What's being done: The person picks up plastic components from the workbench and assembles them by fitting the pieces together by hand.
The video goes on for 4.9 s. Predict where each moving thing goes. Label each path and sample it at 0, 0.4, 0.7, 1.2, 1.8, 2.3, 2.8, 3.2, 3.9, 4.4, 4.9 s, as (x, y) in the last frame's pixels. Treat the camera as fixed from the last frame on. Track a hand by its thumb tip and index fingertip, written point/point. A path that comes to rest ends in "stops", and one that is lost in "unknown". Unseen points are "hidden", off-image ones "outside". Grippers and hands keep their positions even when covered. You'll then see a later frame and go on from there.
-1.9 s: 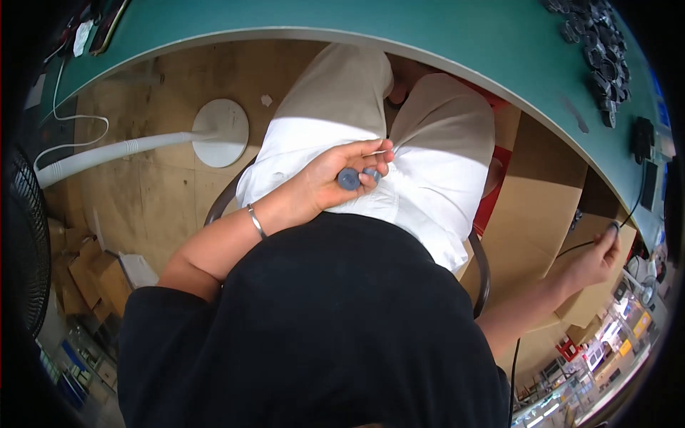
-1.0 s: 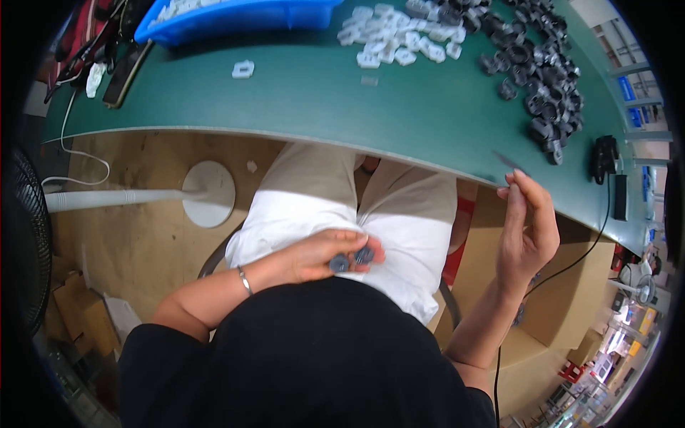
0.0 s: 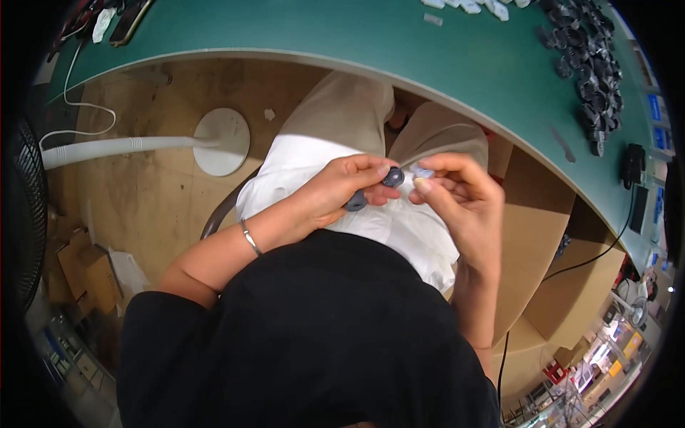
gray plastic cap: (393, 177) (389, 181) (393, 182) (390, 191) (379, 192) (381, 192) (396, 201) (404, 202) hidden hidden hidden
gray plastic cap: (355, 200) (357, 205) (359, 208) (355, 209) (350, 210) (348, 207) (364, 216) (366, 217) (373, 185) (377, 161) (384, 160)
small white plastic insert: (422, 171) (396, 184) (398, 184) (389, 189) (378, 194) (381, 193) (396, 202) (402, 204) hidden hidden hidden
small white plastic insert: hidden hidden hidden hidden hidden hidden hidden hidden hidden (528, 22) (395, 166)
left hand: (386, 166)/(397, 172) (383, 171)/(394, 171) (385, 176)/(396, 173) (383, 183)/(392, 181) (378, 185)/(384, 181) (375, 180)/(382, 181) (395, 190)/(400, 194) (395, 188)/(402, 197) (381, 167)/(393, 177) (375, 149)/(381, 151) (381, 153)/(390, 147)
right hand: (424, 181)/(424, 162) (404, 190)/(403, 180) (407, 189)/(410, 176) (394, 195)/(394, 186) (380, 191)/(379, 188) (392, 202)/(392, 200) (402, 205)/(396, 200) (412, 203)/(407, 202) (612, 167)/(623, 150) (526, 31)/(537, 33) (404, 170)/(402, 158)

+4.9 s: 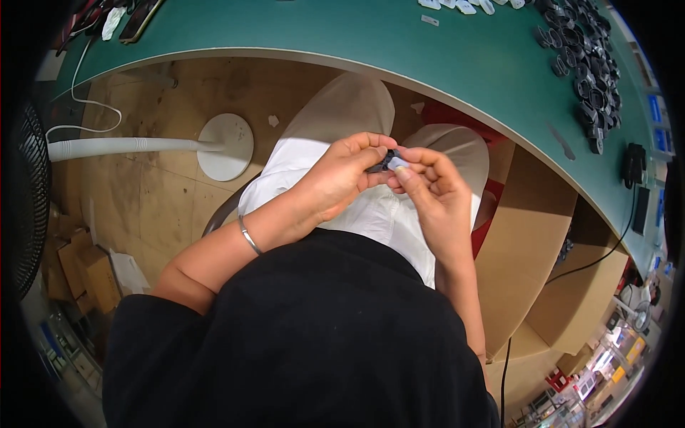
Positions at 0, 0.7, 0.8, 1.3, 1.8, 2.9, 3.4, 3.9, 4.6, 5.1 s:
gray plastic cap: (387, 159) (392, 162) (393, 161) (385, 168) (390, 168) (385, 175) (381, 181) (381, 184) (380, 187) (383, 195)
gray plastic cap: (374, 168) (366, 175) (365, 175) (360, 180) (361, 184) hidden hidden hidden hidden hidden
small white plastic insert: (398, 164) (395, 164) (398, 165) (400, 169) (392, 169) (385, 176) (380, 183) (380, 185) (380, 188) hidden
left hand: (384, 152)/(393, 147) (386, 152)/(400, 150) (386, 152)/(399, 151) (377, 152)/(391, 150) (379, 158)/(390, 161) (377, 168)/(385, 167) (374, 172)/(382, 172) (377, 177)/(384, 181) (374, 174)/(380, 180) (380, 183)/(385, 188)
right hand: (406, 168)/(404, 156) (406, 171)/(406, 161) (407, 171)/(407, 160) (407, 173)/(406, 164) (409, 176)/(408, 169) (393, 176)/(398, 167) (387, 181)/(386, 180) (386, 186)/(385, 188) (385, 186)/(382, 185) (384, 195)/(385, 195)

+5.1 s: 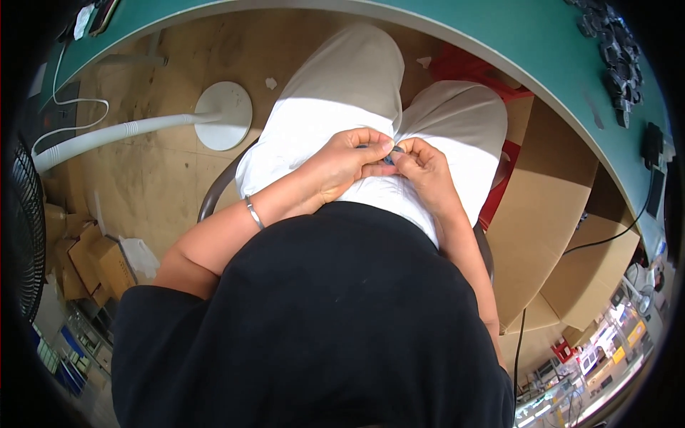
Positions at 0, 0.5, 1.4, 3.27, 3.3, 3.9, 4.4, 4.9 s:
gray plastic cap: (393, 155) (607, 206) hidden hidden hidden hidden hidden hidden
gray plastic cap: hidden (375, 159) (388, 140) (391, 139) (391, 139) (395, 156) (398, 158) (611, 216)
small white plastic insert: hidden hidden hidden (392, 139) (391, 140) (394, 157) (398, 158) hidden
left hand: (388, 141)/(394, 147) (390, 141)/(403, 144) (381, 121)/(404, 133) (381, 129)/(394, 136) (381, 130)/(393, 136) (387, 140)/(395, 150) (393, 145)/(396, 155) (409, 143)/(418, 147)
right hand: (393, 155)/(394, 155) (602, 211)/(607, 209) (588, 0)/outside (399, 137)/(402, 129) (398, 137)/(399, 130) (402, 152)/(402, 154) (401, 165)/(406, 159) (600, 208)/(602, 212)

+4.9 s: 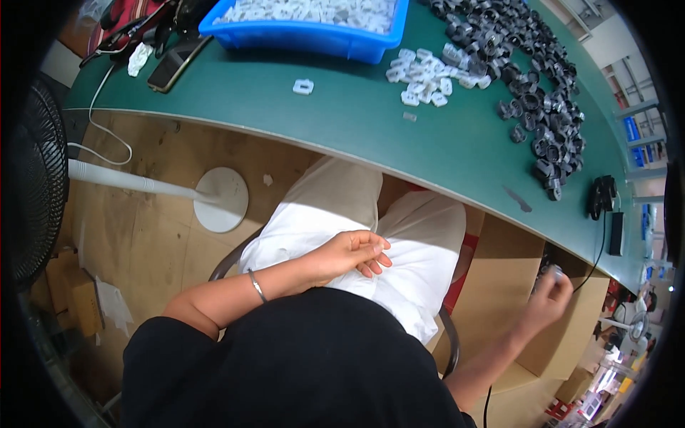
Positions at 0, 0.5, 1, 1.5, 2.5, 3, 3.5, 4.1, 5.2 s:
white slotted plastic insert: (303, 87) (303, 87) (313, 98) (388, 228) (380, 230) (385, 230) (387, 230) (385, 233) (466, 250)
small metal plate: (410, 116) (410, 116) hidden hidden (386, 238) hidden hidden hidden hidden
left hand: (382, 245)/(388, 248) (317, 106)/(314, 85) (308, 107)/(308, 95) (380, 228)/(390, 217) (372, 229)/(379, 225) (378, 230)/(382, 223) (381, 237)/(385, 227) (380, 236)/(382, 230) (455, 245)/(466, 228)
right hand: (545, 270)/(548, 273) (444, 141)/(445, 127) (416, 126)/(422, 120) (402, 233)/(400, 223) (398, 234)/(398, 229) (399, 230)/(397, 228) (396, 231)/(395, 231) (398, 234)/(388, 231) (470, 253)/(468, 245)

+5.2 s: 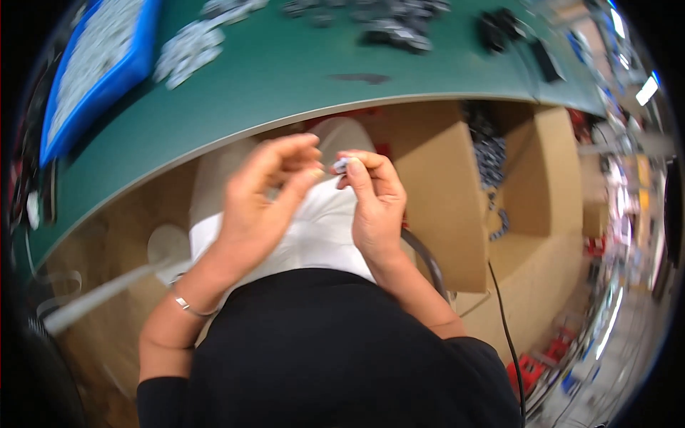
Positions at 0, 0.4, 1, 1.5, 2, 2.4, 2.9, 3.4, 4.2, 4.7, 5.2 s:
white slotted plastic insert: (341, 165) (355, 179) (338, 182) (312, 184) (299, 198) (295, 197) (295, 200) (297, 202) (285, 211) stops
gray plastic cap: hidden hidden outside (283, 201) (285, 205) (284, 203) (291, 201) (295, 202) (285, 211) stops
left hand: (311, 170)/(314, 145) (381, 31)/(391, 11) outside (273, 190)/(293, 180) (274, 196)/(292, 193) (273, 194)/(289, 193) (279, 197)/(290, 191) (283, 203)/(294, 196) (275, 209)/(283, 203) stops
right hand: (350, 166)/(344, 159) (369, 173)/(358, 172) (351, 174)/(337, 173) (327, 184)/(319, 175) (302, 203)/(301, 187) (301, 197)/(292, 187) (299, 201)/(300, 194) (300, 201)/(306, 194) (289, 214)/(292, 213) stops

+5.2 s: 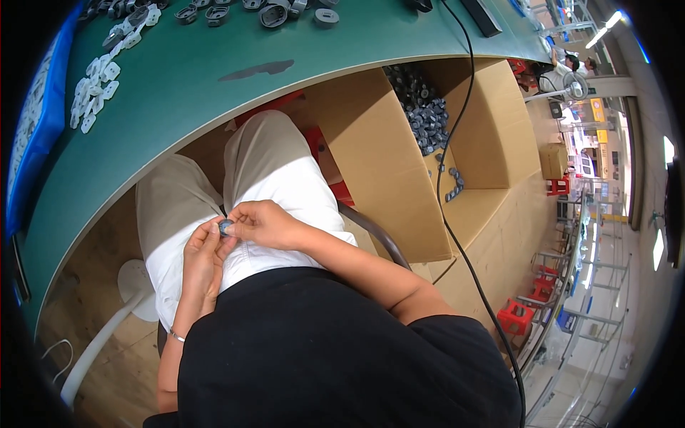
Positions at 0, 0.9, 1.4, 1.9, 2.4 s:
right hand: (232, 230)/(233, 228) (234, 230)/(233, 222) (235, 228)/(228, 222) (242, 221)/(233, 217) (236, 222)/(236, 219)

